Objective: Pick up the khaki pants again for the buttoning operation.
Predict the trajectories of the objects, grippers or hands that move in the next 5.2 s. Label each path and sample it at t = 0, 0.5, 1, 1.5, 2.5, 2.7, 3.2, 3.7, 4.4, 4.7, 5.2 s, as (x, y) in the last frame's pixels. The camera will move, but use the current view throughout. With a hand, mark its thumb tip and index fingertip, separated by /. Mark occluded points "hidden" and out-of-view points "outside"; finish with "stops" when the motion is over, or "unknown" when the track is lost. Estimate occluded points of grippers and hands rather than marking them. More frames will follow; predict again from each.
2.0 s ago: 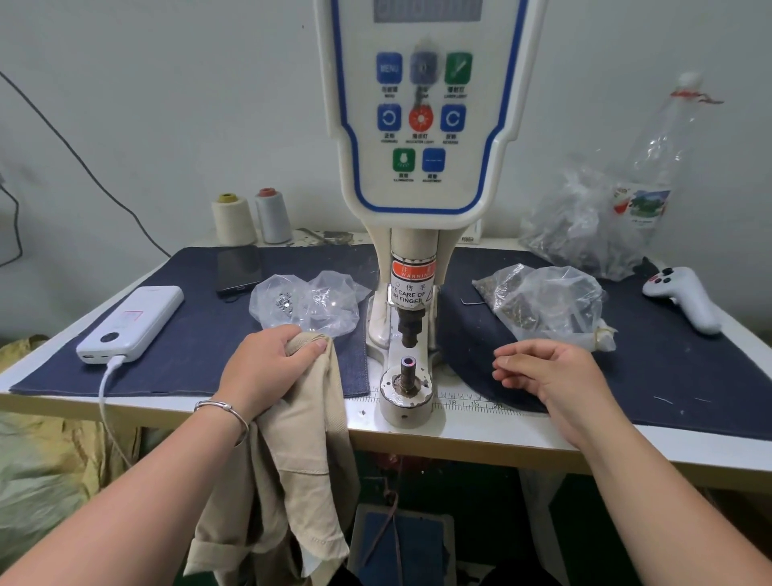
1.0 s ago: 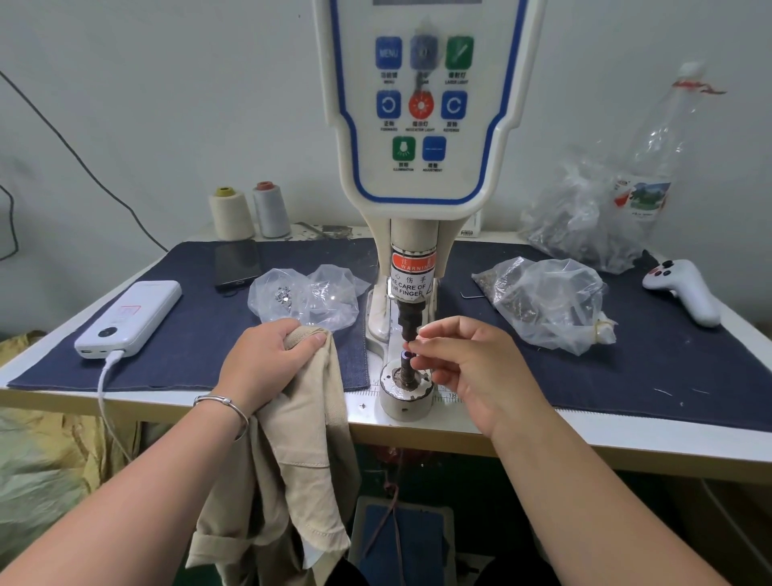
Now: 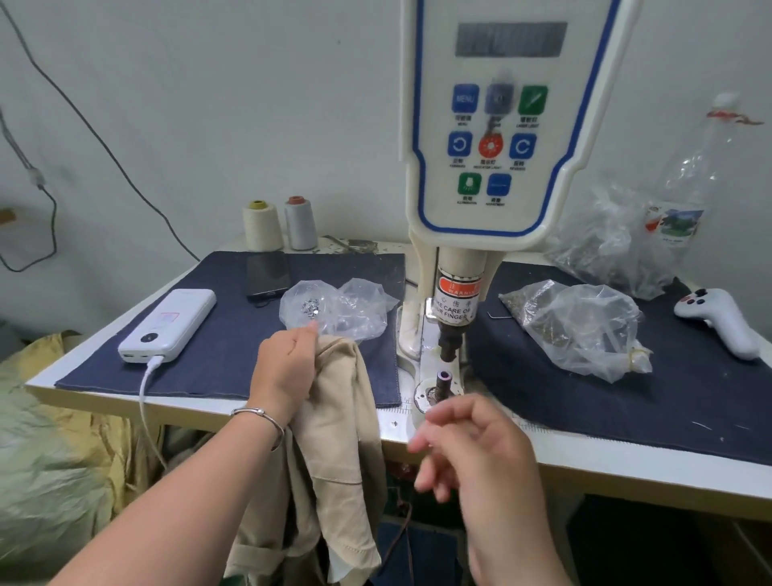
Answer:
khaki pants: (326, 465) (317, 455) (315, 449) (321, 453) (318, 450) (319, 450) (317, 451) (318, 451) (294, 467) (305, 460) (305, 456)
left hand: (312, 320)/(298, 358) (306, 328)/(296, 339) (286, 334)/(272, 353) (287, 332)/(282, 359) (288, 333)/(282, 357) (288, 332)/(286, 356) (288, 334)/(284, 357) (289, 333)/(286, 356) (286, 332)/(289, 355) stops
right hand: (421, 430)/(425, 419) (318, 314)/(311, 304) (314, 309)/(306, 307) (329, 308)/(327, 300) (324, 309)/(324, 301) (328, 309)/(326, 301) (332, 306)/(334, 295) (330, 305)/(330, 294) (315, 402)/(318, 406) (559, 426)/(566, 433) (550, 383)/(552, 390)

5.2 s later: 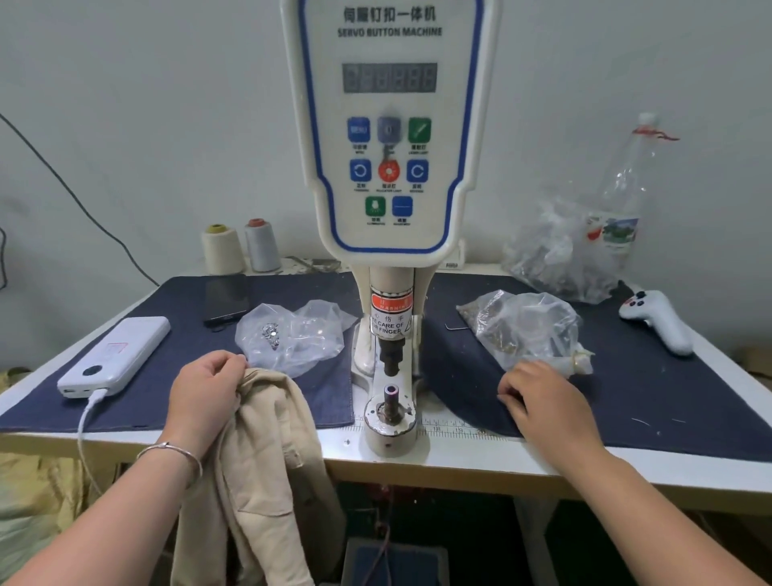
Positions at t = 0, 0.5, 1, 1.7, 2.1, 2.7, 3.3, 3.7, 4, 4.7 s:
small metal rivet: hidden hidden hidden hidden hidden (502, 399) (497, 375) (397, 379) (391, 381) (389, 386)
left hand: (240, 357)/(247, 377) (255, 357)/(262, 375) (253, 359)/(264, 374) (251, 358)/(264, 374) (252, 358)/(263, 375) (253, 358)/(261, 377) stops
right hand: (501, 390)/(502, 397) (508, 403)/(506, 408) (507, 404)/(505, 408) (493, 393)/(497, 391) (497, 399)/(501, 392) (502, 401)/(498, 395) (497, 376)/(496, 380) (398, 379)/(399, 384) (392, 381)/(395, 383) (388, 383)/(393, 385)

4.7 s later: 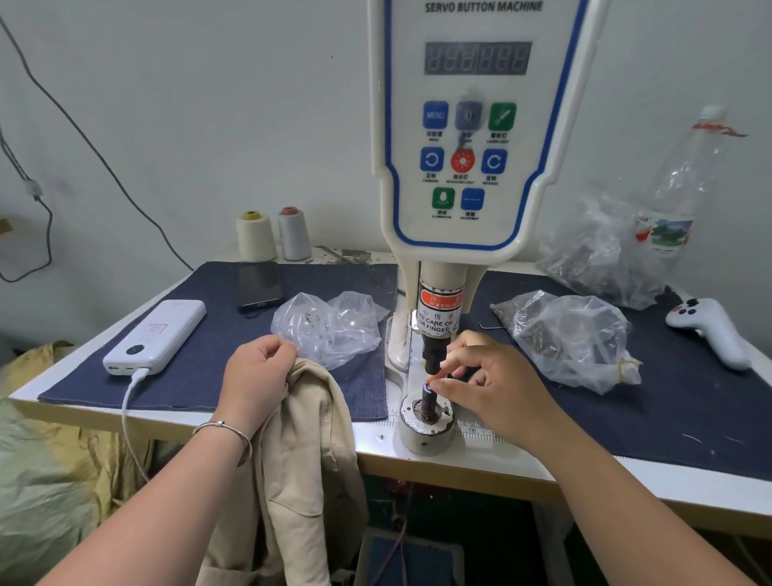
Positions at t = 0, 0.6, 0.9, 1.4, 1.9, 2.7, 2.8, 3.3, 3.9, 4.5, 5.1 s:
khaki pants: (297, 477) (295, 477) (292, 499) (372, 567) (462, 560) (438, 475) (441, 480) (436, 485) stops
left hand: (286, 346)/(290, 365) (287, 345)/(288, 367) (329, 361)/(314, 415) (339, 497)/(382, 481) (396, 493)/(379, 501) (403, 360)/(372, 391) (403, 366)/(369, 394) (395, 380)/(355, 397) (396, 378)/(351, 393) (382, 383)/(364, 395) (385, 381)/(370, 382)
right hand: (427, 380)/(433, 383) (462, 379)/(453, 378) (480, 453)/(468, 452) outside/(393, 543) (513, 425)/(480, 448) (490, 354)/(505, 398) (491, 362)/(526, 402) (481, 377)/(524, 408) (485, 377)/(524, 409) (489, 373)/(528, 407) (491, 372)/(527, 407)

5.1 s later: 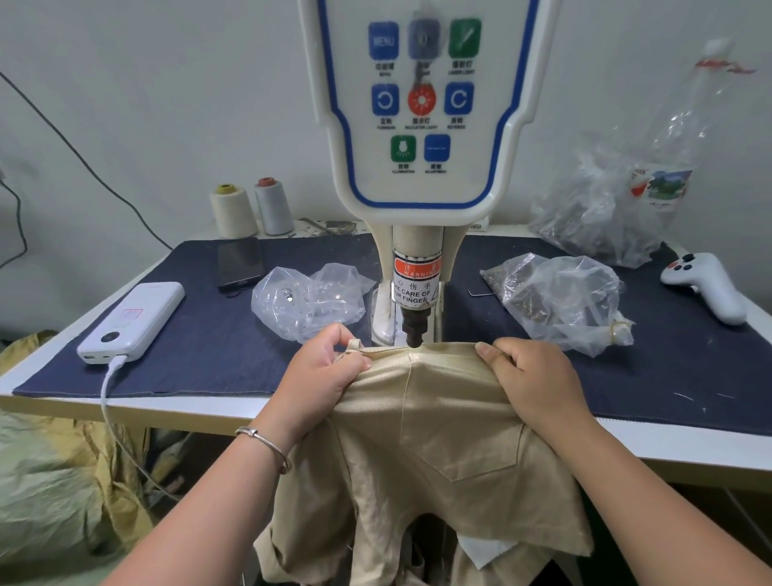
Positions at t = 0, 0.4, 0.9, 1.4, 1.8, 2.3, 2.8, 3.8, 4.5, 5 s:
khaki pants: (422, 459) (422, 456) (423, 456) (420, 444) (403, 500) outside outside (352, 512) (312, 448) (311, 447)
small metal button cap: hidden hidden (414, 358) (393, 353) (368, 418) hidden hidden hidden hidden hidden
left hand: (369, 356)/(354, 358) (368, 357)/(353, 359) (369, 354)/(352, 359) (361, 332)/(338, 367) (325, 386)/(305, 401) outside/(421, 533) outside (336, 397)/(354, 406) (313, 348)/(308, 371) (306, 349)/(302, 369)
right hand: (478, 341)/(516, 375) (482, 339)/(517, 374) (483, 337)/(515, 374) (468, 307)/(505, 357) (446, 414)/(481, 449) (383, 539)/(397, 513) (546, 549)/(527, 525) (551, 350)/(548, 351) (548, 310)/(554, 313) (547, 308)/(541, 313)

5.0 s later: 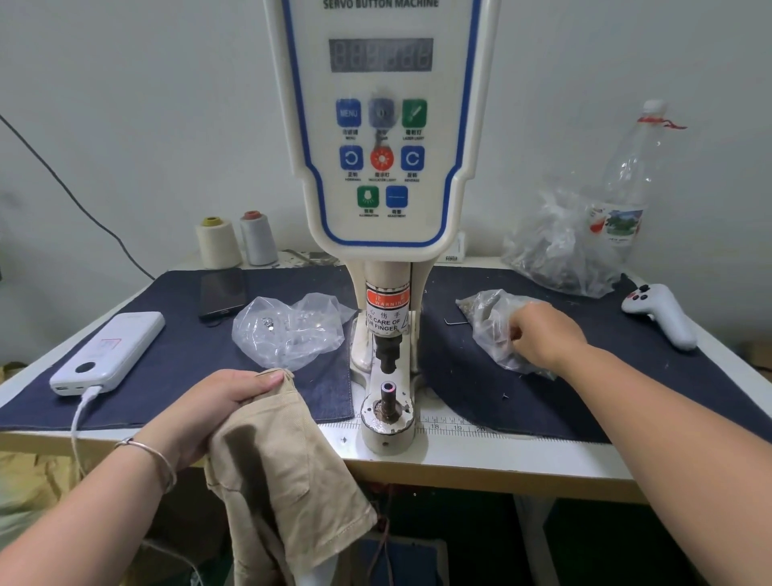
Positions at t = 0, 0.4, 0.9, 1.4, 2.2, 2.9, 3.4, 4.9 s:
small metal button cap: hidden (527, 336) (527, 331) (464, 361) (395, 374) (390, 375) stops
right hand: (517, 336)/(512, 340) (528, 338)/(522, 342) (531, 333)/(524, 332) (467, 358)/(468, 352) (395, 376)/(395, 369) (399, 379)/(393, 365) (405, 381)/(401, 368) (413, 383)/(410, 365)

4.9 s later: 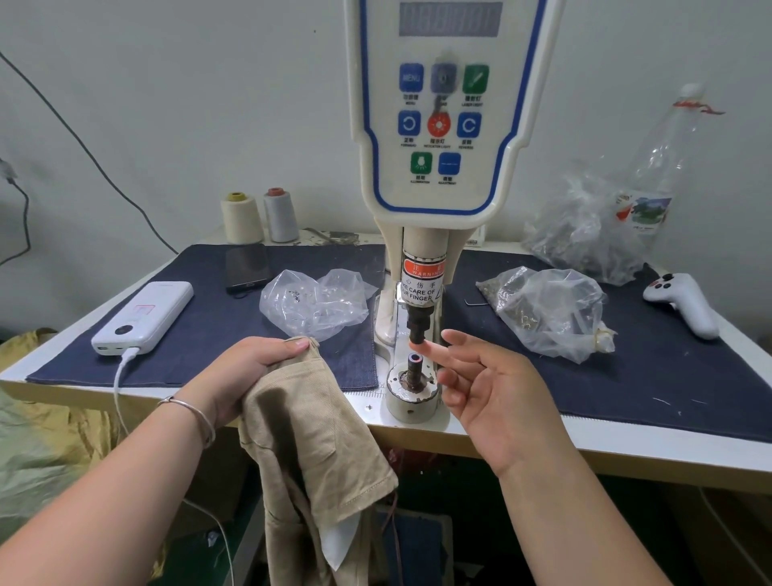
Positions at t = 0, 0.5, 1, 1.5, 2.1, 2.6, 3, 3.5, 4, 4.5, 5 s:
right hand: (442, 353)/(438, 336) (307, 304)/(292, 292) (307, 296)/(304, 292) (304, 300)/(301, 293) (306, 300)/(307, 290) (312, 298)/(312, 284) (313, 300)/(315, 283) (314, 299)/(316, 285) (313, 299)/(315, 287) (310, 301)/(310, 291) (310, 298)/(306, 290)

